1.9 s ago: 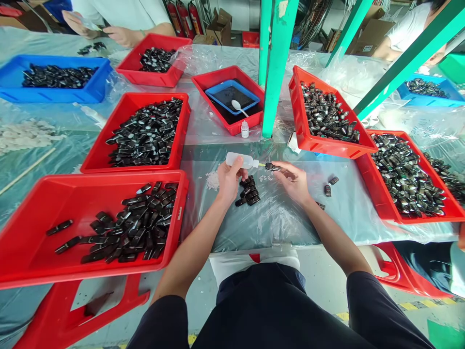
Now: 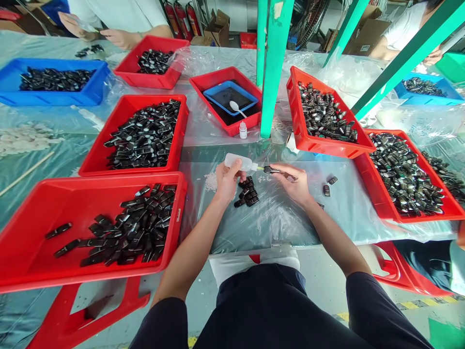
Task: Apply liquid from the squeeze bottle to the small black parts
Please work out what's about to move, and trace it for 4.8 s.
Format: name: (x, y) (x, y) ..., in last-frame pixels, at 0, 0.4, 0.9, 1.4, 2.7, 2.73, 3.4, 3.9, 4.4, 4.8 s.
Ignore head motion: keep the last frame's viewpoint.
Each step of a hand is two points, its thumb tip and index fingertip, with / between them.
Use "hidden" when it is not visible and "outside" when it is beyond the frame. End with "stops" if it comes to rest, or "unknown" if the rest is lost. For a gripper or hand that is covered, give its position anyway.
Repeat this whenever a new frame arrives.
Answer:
translucent squeeze bottle with yellow nozzle: (240, 163) (239, 162) (223, 155) (224, 155) (227, 158) (227, 158) (230, 158) (239, 162) (238, 162) (242, 163)
small black plastic part: (270, 170) (270, 170) (256, 182) hidden hidden hidden hidden hidden hidden hidden
small black plastic part: (326, 190) (326, 190) (326, 190) (326, 190) (274, 178) (274, 178) (273, 168) (271, 169) stops
left hand: (243, 158)/(245, 165) (242, 157)/(245, 166) (219, 144)/(228, 158) (216, 143)/(227, 159) (223, 144)/(231, 159) (223, 144)/(231, 159) (228, 146)/(234, 161) (240, 153)/(244, 165) (240, 154)/(244, 166) (245, 156)/(247, 166)
right hand: (272, 173)/(267, 167) (271, 173)/(268, 167) (254, 184)/(251, 178) (271, 181)/(267, 176) (271, 175)/(275, 181) (271, 175)/(275, 181) (269, 168)/(268, 166) (270, 173)/(268, 172) stops

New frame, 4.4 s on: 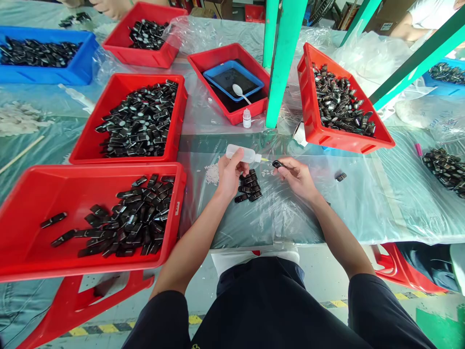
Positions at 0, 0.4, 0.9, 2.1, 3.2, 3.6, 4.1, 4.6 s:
translucent squeeze bottle with yellow nozzle: (242, 154) (246, 156) (247, 156) (247, 157) (245, 157) (246, 157) (245, 156) (228, 148)
small black plastic part: (278, 165) (277, 166) (278, 167) (280, 167) (280, 167) (281, 164) (280, 164) (264, 177)
left hand: (244, 145)/(248, 159) (250, 148)/(251, 159) (252, 150)/(252, 157) (252, 153)/(252, 159) (248, 152)/(251, 160) (249, 152)/(251, 159) (247, 151)/(250, 158) (223, 134)/(234, 152)
right hand: (278, 168)/(273, 166) (277, 169)/(272, 167) (278, 170)/(272, 168) (281, 169)/(272, 167) (280, 171)/(274, 162) (279, 169)/(274, 159) (278, 170)/(276, 159) (266, 179)/(263, 172)

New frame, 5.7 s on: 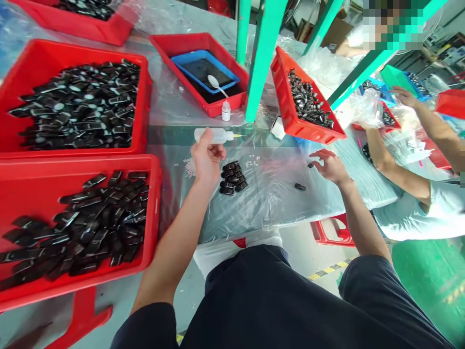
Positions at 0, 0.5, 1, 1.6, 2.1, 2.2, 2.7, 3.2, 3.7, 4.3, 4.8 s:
translucent squeeze bottle with yellow nozzle: (211, 136) (213, 136) (212, 137) (213, 137) (226, 142) (229, 143) (231, 145) stops
small black plastic part: (311, 165) (302, 161) (262, 161) (267, 147) (265, 150) (266, 150) (267, 152) (268, 153) (269, 155) (270, 152) (270, 149)
left hand: (204, 117)/(217, 140) (207, 120)/(218, 141) (208, 119)/(217, 142) (209, 120)/(219, 142) (228, 131)/(231, 146) (230, 133)/(232, 148) (235, 137)/(233, 147) (238, 140)/(235, 149) (239, 143)/(236, 151) (239, 141)/(237, 148) (238, 141)/(236, 146)
right hand: (312, 163)/(306, 158) (298, 163)/(294, 162) (257, 160)/(259, 165) (261, 146)/(261, 149) (263, 156)/(259, 154) (264, 157)/(259, 155) (264, 158)/(257, 156) (265, 158)/(258, 158) (265, 159)/(257, 159) (267, 157)/(256, 155) (269, 154)/(256, 152)

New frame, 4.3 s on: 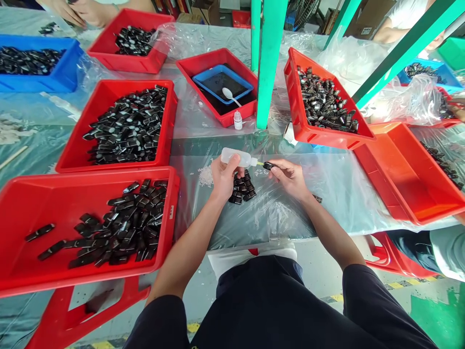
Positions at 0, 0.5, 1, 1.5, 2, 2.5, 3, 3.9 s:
translucent squeeze bottle with yellow nozzle: (238, 158) (236, 157) (236, 157) (236, 157) (236, 158) (236, 157) (236, 156) (220, 151)
small black plastic part: (270, 166) (269, 164) (271, 162) (271, 163) (271, 164) (270, 162) (271, 161) (248, 190)
left hand: (240, 154)/(242, 159) (239, 153)/(241, 157) (238, 151)/(242, 159) (238, 152)/(242, 161) (239, 153)/(241, 161) (239, 152)/(241, 159) (236, 150)/(240, 159) (217, 138)/(228, 154)
right hand: (271, 168)/(263, 165) (274, 165)/(263, 162) (272, 165)/(269, 157) (273, 167)/(268, 160) (273, 168)/(268, 160) (271, 167)/(268, 159) (273, 165)/(269, 157) (240, 192)/(236, 187)

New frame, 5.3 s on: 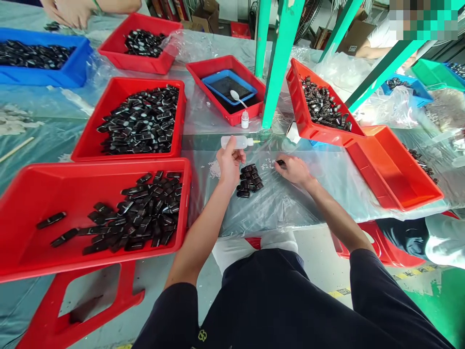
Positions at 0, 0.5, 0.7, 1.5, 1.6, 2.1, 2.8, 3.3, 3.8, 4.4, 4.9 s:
translucent squeeze bottle with yellow nozzle: (235, 142) (235, 142) (238, 143) (251, 149) stops
small black plastic part: (281, 163) (284, 155) (279, 152) (281, 155) (281, 155) (280, 157) (281, 159) (281, 158) stops
left hand: (232, 129)/(240, 147) (233, 130)/(240, 147) (239, 132)/(244, 148) (252, 141)/(252, 153) (252, 141)/(252, 153) (259, 145)/(256, 153) (260, 146)/(256, 155) (260, 145)/(256, 155) (255, 143)/(254, 151) stops
right hand: (275, 164)/(276, 166) (275, 153)/(277, 160) (277, 151)/(275, 157) (282, 156)/(274, 160) (282, 155)/(274, 160) (281, 158)/(273, 162) (283, 158)/(273, 163) (284, 156)/(272, 162) (282, 157)/(272, 153) stops

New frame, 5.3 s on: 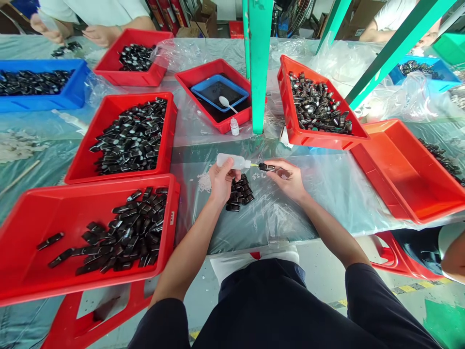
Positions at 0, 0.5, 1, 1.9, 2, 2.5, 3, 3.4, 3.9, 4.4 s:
translucent squeeze bottle with yellow nozzle: (232, 162) (210, 150) (199, 149) stops
small black plastic part: (265, 167) (270, 163) (278, 159) (272, 161) (268, 167) (262, 173) (261, 176) (265, 176) (286, 168) (261, 174)
left hand: (233, 158)/(237, 165) (219, 152)/(204, 150) (208, 150)/(195, 144) (237, 155)/(239, 157) (251, 158)/(250, 160) (259, 169)/(257, 172) (259, 175)/(257, 176) (263, 173)/(256, 175) (235, 181)/(236, 179) (257, 177)/(259, 175)
right hand: (265, 172)/(262, 164) (268, 169)/(271, 161) (271, 165)/(276, 160) (268, 166)/(268, 163) (264, 171)/(262, 168) (262, 177)/(257, 176) (263, 180)/(254, 179) (264, 183)/(258, 181) (284, 151)/(282, 168) (260, 181)/(257, 177)

